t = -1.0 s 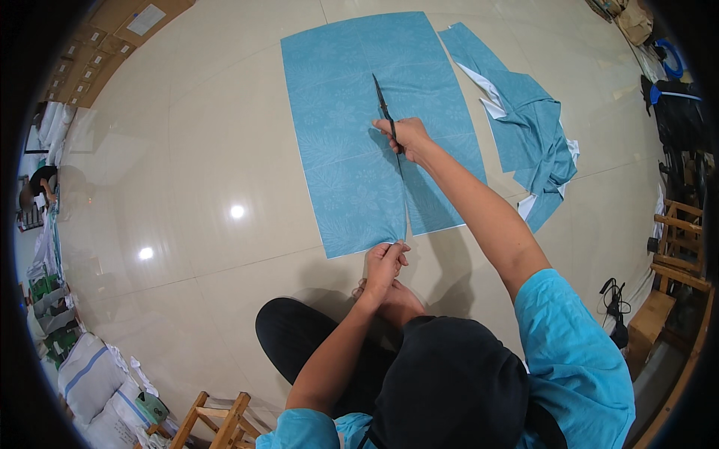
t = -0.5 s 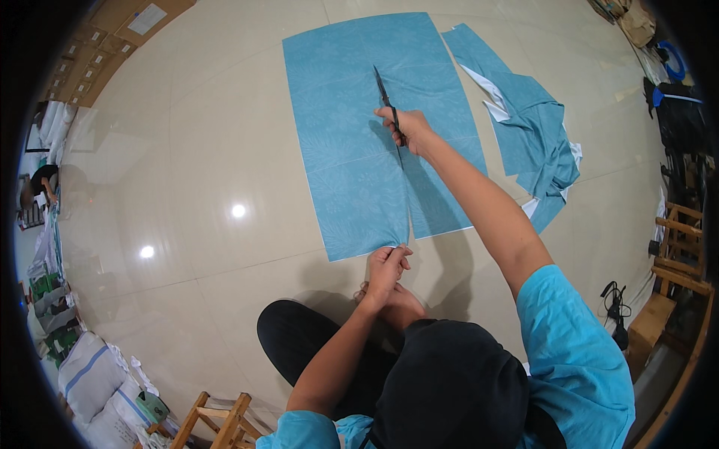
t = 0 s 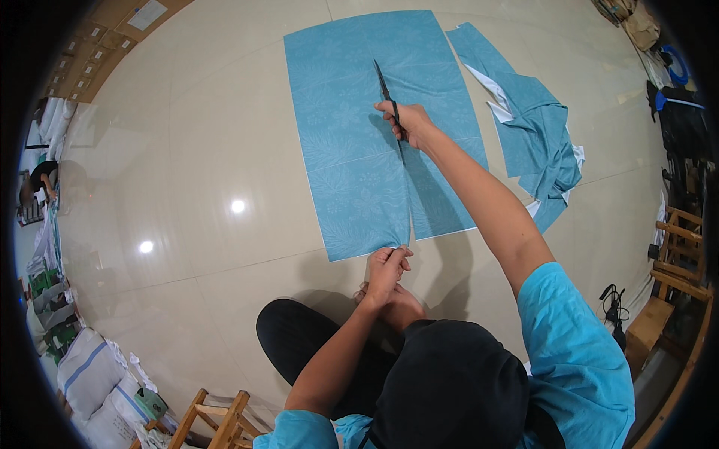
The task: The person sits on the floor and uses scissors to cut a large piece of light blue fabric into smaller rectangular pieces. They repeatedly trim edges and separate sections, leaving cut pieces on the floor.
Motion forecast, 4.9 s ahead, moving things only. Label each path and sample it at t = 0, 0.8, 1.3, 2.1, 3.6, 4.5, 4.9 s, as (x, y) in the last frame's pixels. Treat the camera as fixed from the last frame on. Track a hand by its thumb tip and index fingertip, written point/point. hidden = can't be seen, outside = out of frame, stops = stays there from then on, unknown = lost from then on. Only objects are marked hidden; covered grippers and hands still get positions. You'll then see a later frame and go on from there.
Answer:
black scissors: (389, 100) (388, 100) (388, 100) (383, 86) (379, 72) (378, 66) (376, 56)
right hand: (375, 105)/(386, 118) (374, 109)/(385, 119) (375, 109)/(387, 120) (370, 93)/(381, 103) (365, 76)/(377, 87) (365, 74)/(376, 81) (361, 60)/(373, 71)

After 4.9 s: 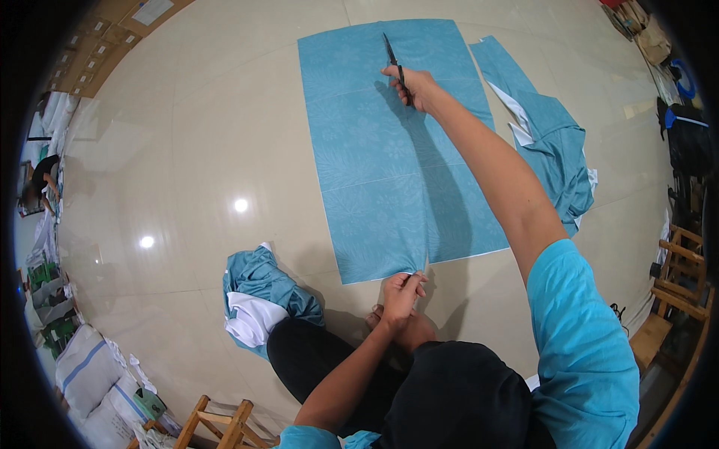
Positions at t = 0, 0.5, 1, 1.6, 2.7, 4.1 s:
black scissors: (397, 67) (396, 68) (394, 61) (393, 57) (390, 50) (391, 48)
right hand: (381, 70)/(392, 83) (381, 75)/(391, 82) (380, 67)/(391, 77) (378, 63)/(390, 72) (375, 53)/(386, 62) (375, 51)/(385, 58)

